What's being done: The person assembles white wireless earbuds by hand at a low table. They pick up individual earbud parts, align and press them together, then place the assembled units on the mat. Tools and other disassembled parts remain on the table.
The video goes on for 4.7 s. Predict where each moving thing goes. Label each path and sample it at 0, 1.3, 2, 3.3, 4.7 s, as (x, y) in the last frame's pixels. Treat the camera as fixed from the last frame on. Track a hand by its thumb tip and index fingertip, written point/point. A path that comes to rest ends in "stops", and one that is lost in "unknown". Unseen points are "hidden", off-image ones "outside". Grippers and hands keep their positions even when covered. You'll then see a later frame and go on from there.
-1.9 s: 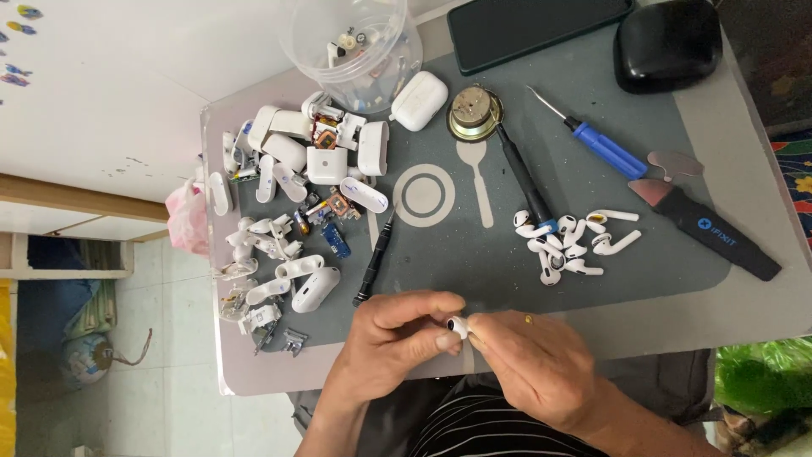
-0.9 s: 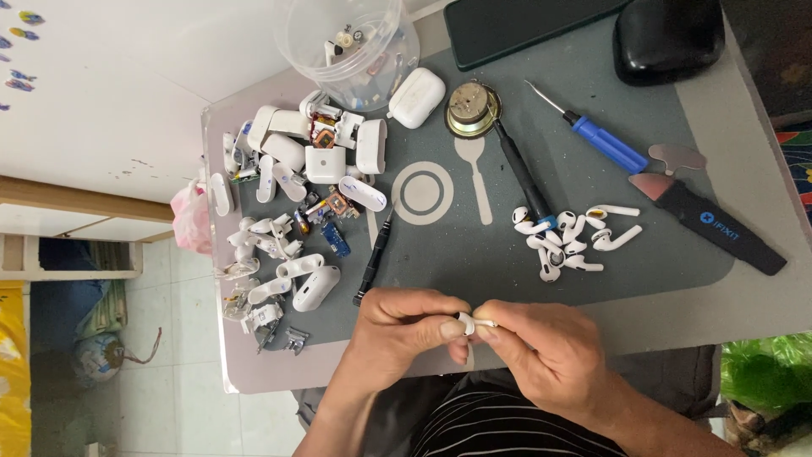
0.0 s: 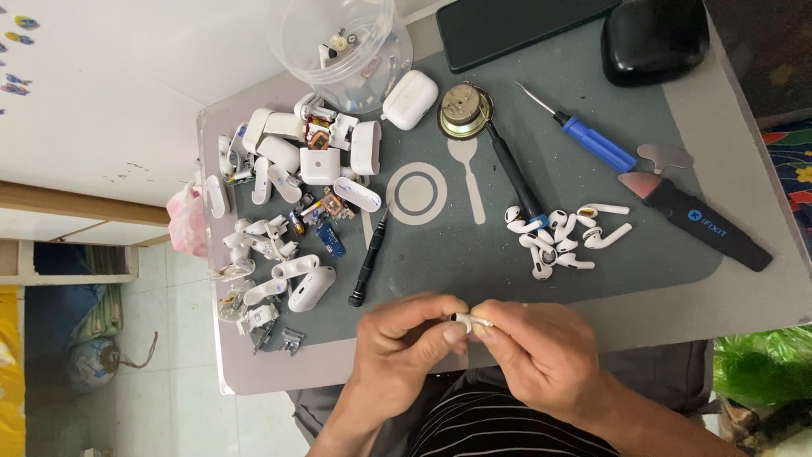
white wireless earbud: (464, 321) (472, 285) (467, 294) (462, 286) (472, 300)
left hand: (461, 329)/(471, 315) (464, 294)/(464, 278) (462, 304)/(467, 282) (464, 296)/(464, 286) (472, 314)/(469, 293)
right hand: (485, 326)/(477, 314) (477, 299)/(469, 270) (474, 308)/(468, 286) (469, 298)/(464, 274) (486, 307)/(471, 294)

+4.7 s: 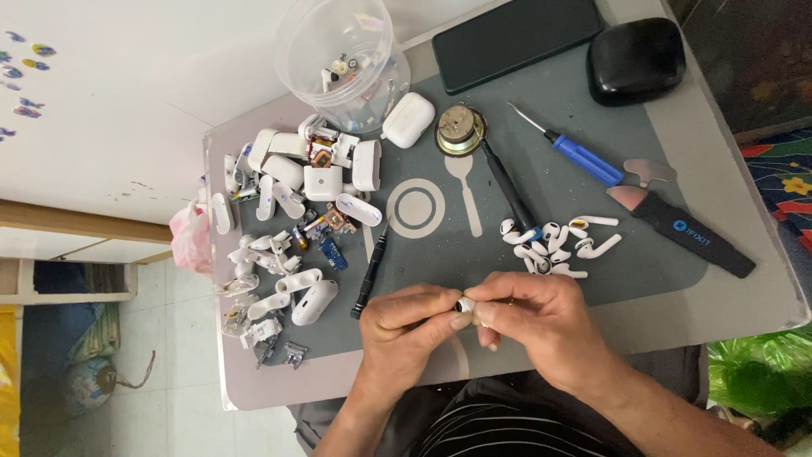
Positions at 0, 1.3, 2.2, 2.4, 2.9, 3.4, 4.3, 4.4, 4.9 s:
white wireless earbud: (466, 306) (479, 286) (473, 276) (473, 277) (471, 282) (473, 285) (457, 293) (452, 298) (453, 301)
left hand: (466, 319)/(462, 299) (470, 288)/(471, 277) (469, 286)/(469, 272) (465, 288)/(473, 273) (461, 293)/(465, 269) (465, 293)/(469, 273) (451, 289)/(454, 273) (450, 293)/(455, 283) (444, 307)/(453, 286)
right hand: (478, 312)/(464, 301) (488, 282)/(476, 274) (481, 283)/(474, 260) (479, 284)/(472, 264) (478, 288)/(469, 270) (482, 289)/(473, 271) (463, 310)/(455, 285) (459, 305)/(453, 286) (455, 308)/(454, 310)

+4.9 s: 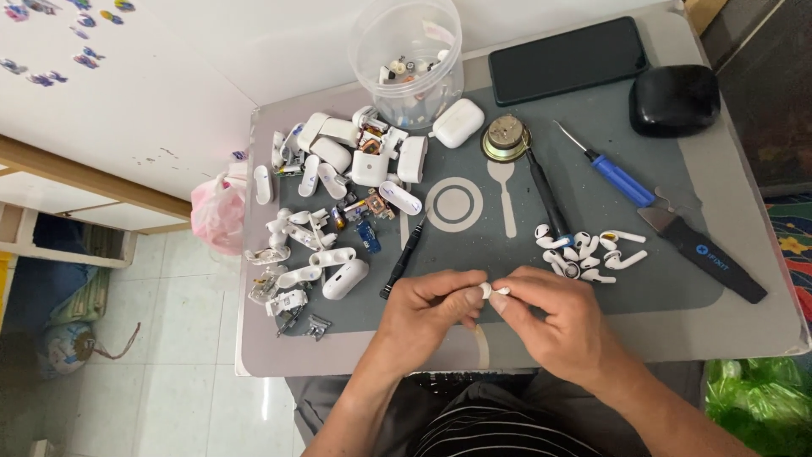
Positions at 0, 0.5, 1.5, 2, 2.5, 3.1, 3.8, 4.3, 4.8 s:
white wireless earbud: (490, 291) (488, 300) (496, 302) (497, 300) (485, 288) (503, 279) (487, 281) (489, 286) (492, 286)
left hand: (479, 296)/(489, 279) (477, 291)/(487, 289) (484, 294)/(495, 298) (486, 290)/(488, 299) (483, 295)/(483, 271) (500, 287)/(504, 276) (485, 298)/(487, 277) (487, 295)/(488, 284) (483, 294)/(487, 274)
right hand: (494, 296)/(490, 299) (496, 304)/(487, 311) (509, 305)/(490, 314) (506, 302)/(488, 308) (496, 301)/(486, 278) (515, 273)/(496, 280) (494, 292)/(487, 274) (493, 300)/(492, 281) (497, 298)/(492, 278)

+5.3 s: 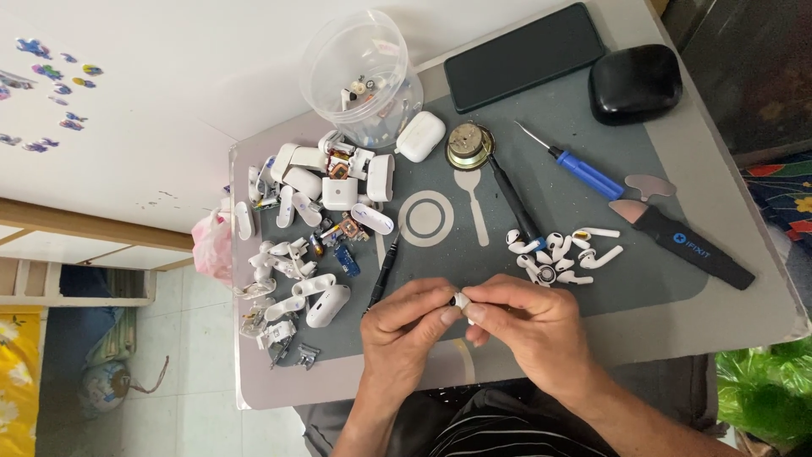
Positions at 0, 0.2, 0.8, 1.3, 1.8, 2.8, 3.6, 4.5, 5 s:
left hand: (454, 314)/(456, 295) (459, 312)/(458, 290) (464, 319)/(465, 298) (454, 321)/(456, 304) (456, 310)/(456, 294) (453, 289)/(456, 276) (453, 280)/(465, 265) (454, 305)/(463, 292) (447, 307)/(447, 286)
right hand: (470, 313)/(463, 295) (472, 312)/(465, 293) (479, 315)/(471, 300) (465, 321)/(458, 304) (470, 306)/(469, 334) (468, 291)/(469, 323) (464, 288)/(459, 321) (464, 311)/(464, 345) (459, 300)/(464, 337)

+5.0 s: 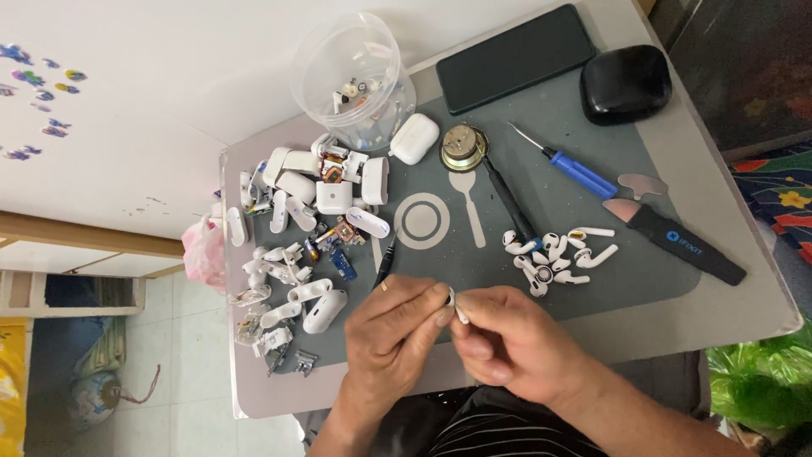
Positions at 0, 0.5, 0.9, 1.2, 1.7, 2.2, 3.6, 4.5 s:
left hand: (448, 311)/(448, 290) (442, 311)/(444, 289) (446, 311)/(450, 288) (452, 311)/(452, 289) (445, 303)/(444, 283) (442, 291)/(452, 274) (448, 303)/(449, 279) (444, 312)/(457, 301)
right hand: (460, 303)/(465, 340) (456, 315)/(476, 351) (463, 315)/(490, 350) (466, 311)/(489, 350) (457, 299)/(465, 341) (456, 300)/(460, 334) (460, 305)/(492, 331) (457, 316)/(478, 326)

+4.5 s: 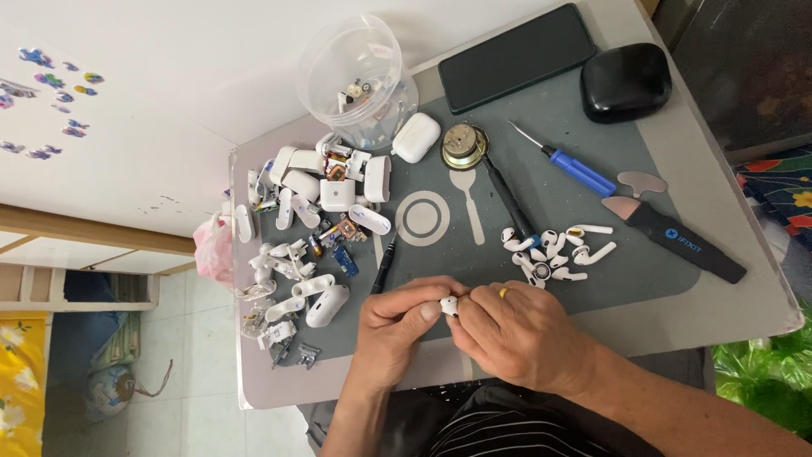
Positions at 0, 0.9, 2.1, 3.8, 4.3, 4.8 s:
white wireless earbud: (449, 306) (446, 306) (431, 310) (391, 284) (420, 297) (438, 302)
left hand: (439, 307)/(452, 296) (438, 309)/(445, 296) (420, 308)/(425, 286) (394, 279)/(398, 289) (411, 291)/(414, 297) (437, 323)/(432, 306)
right hand: (451, 311)/(472, 321) (449, 308)/(474, 325) (432, 314)/(445, 339) unknown

